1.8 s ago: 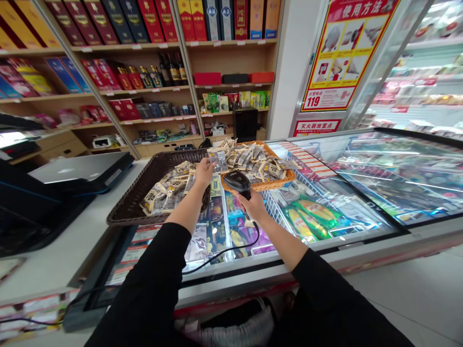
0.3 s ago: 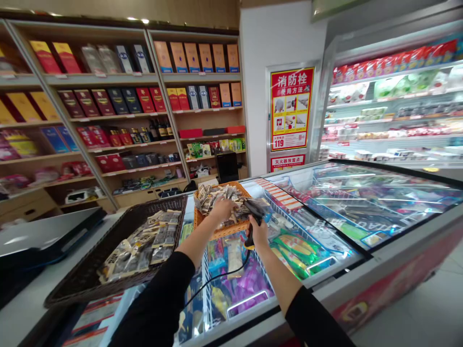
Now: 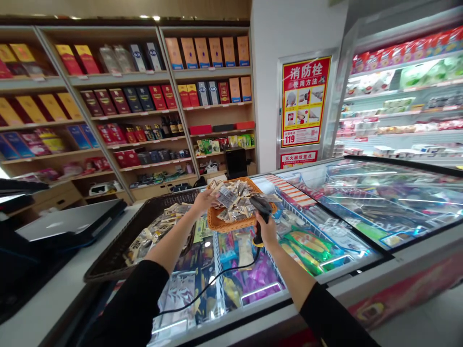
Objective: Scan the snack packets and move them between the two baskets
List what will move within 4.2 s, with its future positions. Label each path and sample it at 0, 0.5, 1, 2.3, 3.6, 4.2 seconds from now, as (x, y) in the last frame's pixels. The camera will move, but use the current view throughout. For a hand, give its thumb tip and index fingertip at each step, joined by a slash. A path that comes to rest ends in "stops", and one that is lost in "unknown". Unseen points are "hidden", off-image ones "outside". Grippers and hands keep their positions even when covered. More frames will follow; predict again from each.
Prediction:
black handheld barcode scanner: (261, 209) (228, 224) (228, 225) (262, 206) (222, 224) (248, 214)
small clear snack packet: (221, 197) (208, 206) hidden hidden hidden hidden
small clear snack packet: hidden hidden hidden (247, 203) (208, 209) (178, 216)
left hand: (222, 195)/(221, 196) (203, 199)/(204, 201) unknown
right hand: (255, 212)/(256, 218) (226, 233)/(229, 238) (225, 233)/(229, 239) (258, 210)/(258, 213) (217, 231)/(218, 237) (243, 217)/(244, 218)

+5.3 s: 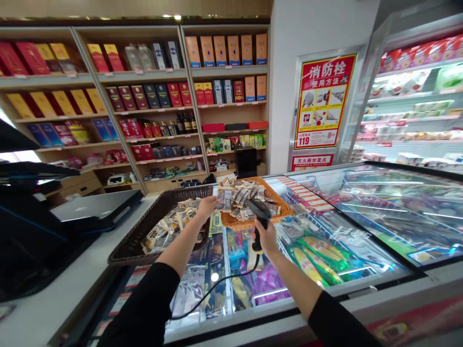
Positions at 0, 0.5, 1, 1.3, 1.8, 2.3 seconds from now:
black handheld barcode scanner: (259, 213) (235, 220) (241, 220) (255, 215) (286, 209) (283, 208)
small clear snack packet: (225, 200) (219, 199) (215, 195) (183, 210) hidden hidden
left hand: (224, 199)/(221, 202) (219, 202)/(220, 199) (210, 197)/(209, 192) (181, 215)/(184, 211) (243, 209)/(244, 205) (233, 204)/(229, 206)
right hand: (254, 218)/(254, 221) (231, 228)/(234, 233) (237, 226)/(240, 231) (250, 219)/(251, 223) (280, 210)/(282, 217) (278, 210)/(279, 216)

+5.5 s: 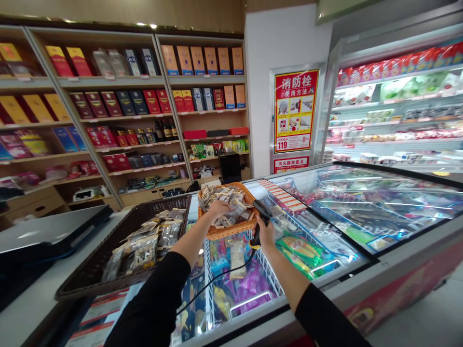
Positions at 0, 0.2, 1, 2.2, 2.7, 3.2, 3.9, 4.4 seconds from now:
black handheld barcode scanner: (261, 212) (252, 214) (215, 231) (243, 217) (244, 218) (229, 225) (216, 234) (225, 231)
small clear snack packet: (227, 205) (206, 206) (198, 209) hidden hidden hidden hidden hidden
small clear snack packet: hidden hidden hidden hidden (221, 210) (212, 210) (197, 211) (180, 210)
left hand: (235, 211)/(229, 212) (206, 207)/(201, 208) (196, 212)/(195, 209) (231, 222)/(225, 216) (234, 217)/(226, 213) unknown
right hand: (256, 215)/(258, 221) (248, 219)/(249, 223) (211, 241)/(214, 243) (238, 221)/(240, 230) (240, 221)/(242, 228) (225, 234)/(227, 238) (213, 246)/(217, 250) (221, 239)/(225, 244)

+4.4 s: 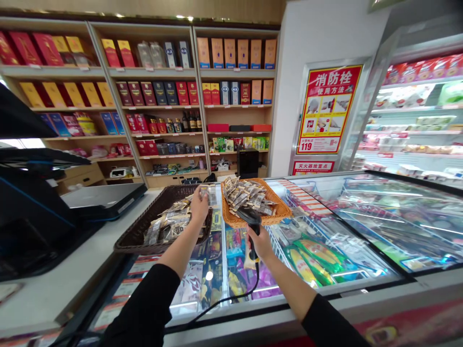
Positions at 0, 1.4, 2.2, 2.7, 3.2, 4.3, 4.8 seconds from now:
black handheld barcode scanner: (250, 220) (269, 208) (268, 210) (248, 219) (252, 218) (268, 209) (252, 218)
small clear snack packet: hidden hidden (239, 189) (231, 195) (223, 192) hidden hidden
small clear snack packet: hidden hidden hidden hidden hidden (242, 207) (234, 200)
left hand: (207, 192)/(201, 185) (241, 195)/(241, 194) (243, 195)/(239, 198) (232, 196)/(230, 195) (219, 190)/(217, 185) (242, 218)/(241, 214) (236, 201)/(232, 203)
right hand: (246, 226)/(248, 231) (265, 212)/(265, 218) (263, 213)/(264, 219) (245, 228)/(247, 232) (248, 226)/(250, 232) (264, 212)/(263, 216) (249, 225)/(250, 231)

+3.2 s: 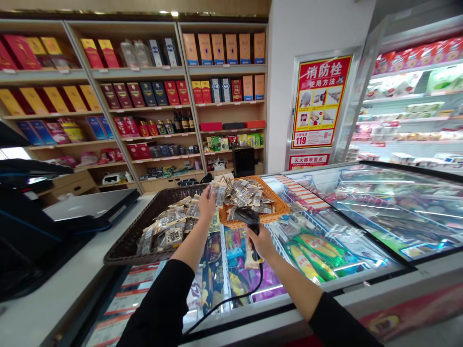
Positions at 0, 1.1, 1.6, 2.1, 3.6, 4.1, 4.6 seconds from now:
black handheld barcode scanner: (248, 219) (264, 208) (248, 218) (249, 219) (263, 209) stops
small clear snack packet: hidden (239, 207) (230, 201) (229, 201) hidden hidden hidden
small clear snack packet: hidden hidden hidden hidden hidden (227, 195) (239, 203)
left hand: (213, 192)/(211, 186) (239, 219)/(237, 215) (231, 202)/(228, 205) (231, 202)/(229, 203) (231, 209)/(236, 198) (234, 209)/(231, 197) (243, 205)/(239, 203)
right hand: (244, 228)/(247, 233) (261, 212)/(260, 216) (246, 227)/(248, 233) (246, 229)/(250, 236) (258, 212)/(259, 219) stops

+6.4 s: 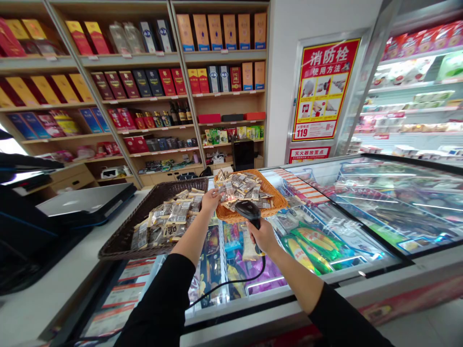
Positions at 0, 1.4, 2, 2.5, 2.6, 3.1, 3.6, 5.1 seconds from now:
black handheld barcode scanner: (248, 212) (249, 213) (248, 213) (248, 212) (248, 213) (248, 213) (251, 213) (272, 201)
small clear snack packet: (226, 194) (222, 191) (222, 190) (223, 190) (223, 190) (223, 190) (188, 196) hidden
left hand: (224, 194)/(221, 190) (224, 192)/(219, 189) (223, 191)/(217, 187) (223, 190)/(218, 187) (223, 190)/(218, 187) (223, 190)/(218, 187) (189, 194)/(187, 187) (224, 189)/(225, 187)
right hand: (246, 221)/(250, 231) (246, 221)/(251, 235) (246, 222)/(250, 233) (245, 222)/(250, 233) (246, 222)/(250, 234) (246, 222)/(250, 235) (247, 220)/(250, 227) (266, 205)/(266, 213)

